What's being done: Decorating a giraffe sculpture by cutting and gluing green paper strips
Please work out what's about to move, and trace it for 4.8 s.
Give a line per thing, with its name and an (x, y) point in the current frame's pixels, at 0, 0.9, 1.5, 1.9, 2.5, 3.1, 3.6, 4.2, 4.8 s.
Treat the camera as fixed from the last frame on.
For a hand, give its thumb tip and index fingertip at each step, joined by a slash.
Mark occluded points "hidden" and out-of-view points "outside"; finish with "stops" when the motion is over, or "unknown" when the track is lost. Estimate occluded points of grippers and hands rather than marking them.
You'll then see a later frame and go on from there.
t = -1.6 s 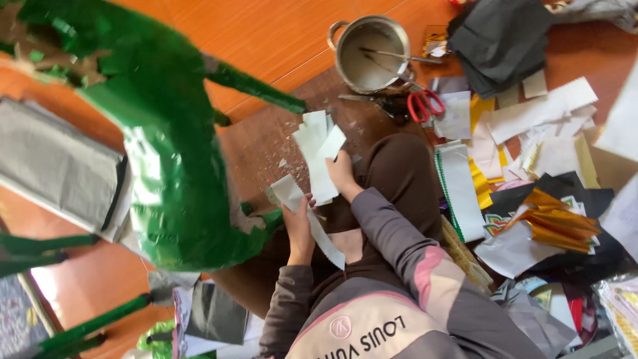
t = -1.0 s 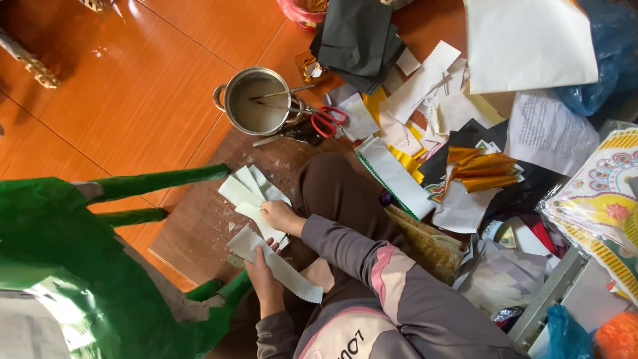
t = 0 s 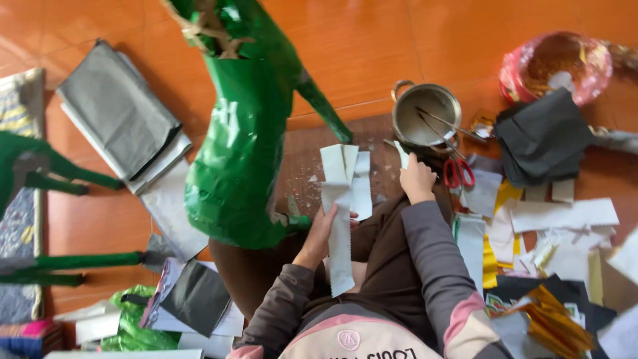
red-handled scissors: (456, 168) (454, 164) (473, 212) (429, 248) (415, 256) (416, 243) (410, 241) (421, 242) (430, 247)
folded white paper strip with zigzag edge: (339, 237) (342, 235) (352, 199) (349, 220) (343, 228) (361, 216) (359, 210) (348, 215) (346, 232)
small white paper piece: (402, 155) (424, 175) stops
left hand: (336, 203)/(335, 195) (340, 200)/(362, 209) (319, 164)/(349, 161) (345, 180)/(361, 188) (348, 193)/(357, 195) (350, 170)/(356, 178) (341, 168)/(353, 169) (340, 175)/(364, 182) (344, 188)/(370, 205)
right hand: (403, 168)/(413, 156) (454, 177)/(463, 159) (475, 225)/(488, 207) (416, 270)/(424, 237) (404, 270)/(404, 252) (414, 246)/(409, 237) (399, 242)/(400, 221) (417, 276)/(424, 241) (424, 269)/(434, 236)

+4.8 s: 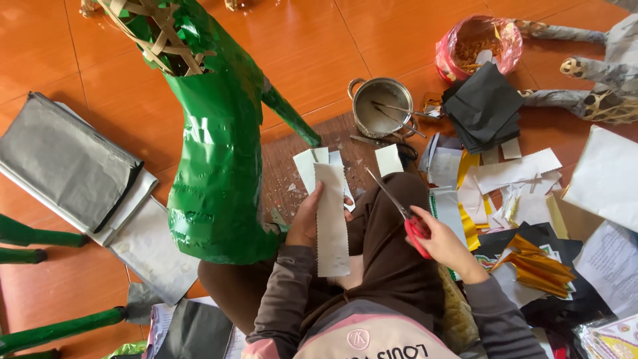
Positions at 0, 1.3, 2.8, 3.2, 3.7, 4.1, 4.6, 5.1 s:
red-handled scissors: (408, 218) (394, 234) (394, 186) (431, 194) (438, 231) (442, 254) stops
folded white paper strip with zigzag edge: (332, 219) (339, 223) (311, 182) (307, 191) stops
left hand: (320, 181)/(347, 191) (353, 211)/(347, 220) (333, 195)/(338, 184) (355, 206)/(355, 203) (422, 256)/(419, 255) (420, 255)/(416, 253) (419, 256)/(414, 258) (416, 258)/(412, 258)
right hand: (408, 238)/(409, 207) (400, 235)/(384, 245) (381, 190)/(381, 183) (425, 197)/(417, 192) (436, 245)/(435, 237) (443, 202)/(443, 192) (445, 199)/(446, 193) (468, 205)/(459, 199)

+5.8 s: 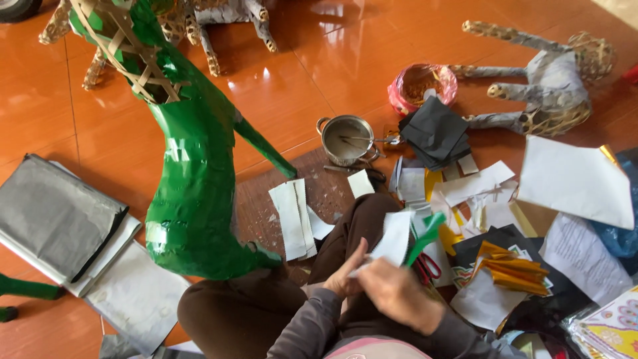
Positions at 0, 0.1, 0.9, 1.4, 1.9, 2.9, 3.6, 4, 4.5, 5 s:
green paper strip with white back: (393, 242) (383, 259) (371, 271) (373, 270) (352, 258) (324, 214) (329, 241) (341, 248) (325, 233) (415, 257)
green paper strip with white back: hidden hidden hidden hidden hidden hidden (456, 226) (466, 202) stops
left hand: (364, 239)/(362, 267) (360, 243)/(389, 250) (375, 264)/(371, 248) (374, 238)/(364, 239) (349, 235)/(351, 236) (296, 185)/(303, 181) (286, 214)/(294, 201) (307, 221)/(311, 211) (270, 202)/(283, 185) (266, 197)/(273, 177)
right hand: (360, 278)/(359, 281) (341, 308)/(335, 302) (383, 254)/(388, 249) (391, 256)/(395, 253) (392, 297)/(386, 302) (367, 259)/(361, 255) (521, 247)/(522, 250) (493, 222)/(492, 205) (372, 297)/(356, 274) (581, 274)/(601, 272)

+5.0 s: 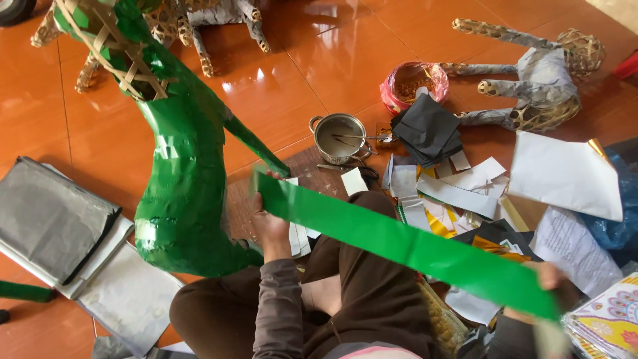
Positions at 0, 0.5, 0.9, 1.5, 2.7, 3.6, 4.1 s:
green paper strip with white back: (404, 244) (401, 223) (353, 251) (341, 241) (328, 237) (326, 264) (325, 253)
left hand: (258, 191)/(265, 171) (271, 196)/(256, 185) (325, 208)/(315, 181) (324, 200)/(320, 192) (304, 216)/(323, 219) (288, 195)/(299, 186) (293, 203)/(312, 189)
right hand: (571, 264)/(590, 261) (602, 257)/(595, 254) (439, 255)/(413, 220) (343, 209)/(351, 225) (323, 202)/(327, 210) (365, 339)/(367, 339) (361, 298)/(363, 299)

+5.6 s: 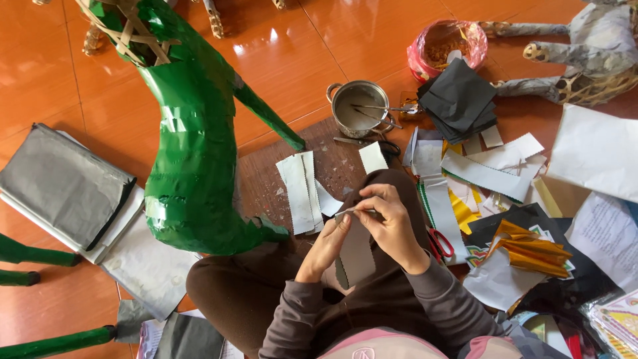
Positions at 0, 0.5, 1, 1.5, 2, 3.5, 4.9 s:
red-handled scissors: (438, 241) (438, 241) (435, 231) (423, 256) (413, 256) (386, 211) (378, 254)
green paper strip with white back: (354, 249) (350, 243) (347, 236) (342, 225) (340, 229) (353, 199) (318, 236)
left hand: (351, 214)/(367, 215) (351, 227)/(348, 228) (345, 221)/(341, 219) (339, 215)/(333, 201) (335, 217)/(334, 203) (329, 215)/(337, 218) (307, 208)/(330, 209)
right hand: (356, 210)/(357, 207) (361, 217)/(365, 213) (436, 246)/(436, 221) (431, 269)/(412, 257) (426, 272)/(401, 271) (373, 212)/(376, 198) (376, 271)/(369, 259)

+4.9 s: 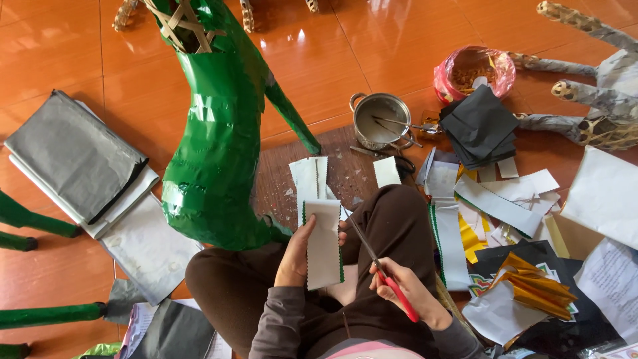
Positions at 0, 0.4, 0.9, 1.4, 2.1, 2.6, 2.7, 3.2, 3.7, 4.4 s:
red-handled scissors: (383, 272) (381, 275) (380, 273) (382, 270) (412, 258) (461, 336) hidden hidden hidden hidden
green paper strip with white back: (323, 244) (324, 245) (321, 245) (322, 248) (327, 254) (317, 245) (321, 241) (347, 190) (352, 185) (354, 167)
left hand: (316, 215)/(338, 219) (318, 217)/(339, 218) (312, 213)/(342, 225) (320, 221)/(340, 224) (332, 235)/(342, 243) (321, 223)/(336, 231) (328, 219)/(339, 225) (344, 191)/(337, 188) (350, 173)/(354, 170) (338, 135)/(339, 123)
right hand: (379, 290)/(371, 275) (377, 293)/(369, 279) (379, 291)/(370, 278) (391, 286)/(370, 283) (408, 269)/(401, 267) (443, 284)/(442, 282) (392, 240)/(397, 220) (356, 177)/(360, 163) (358, 161)/(362, 152) (356, 158)/(353, 154)

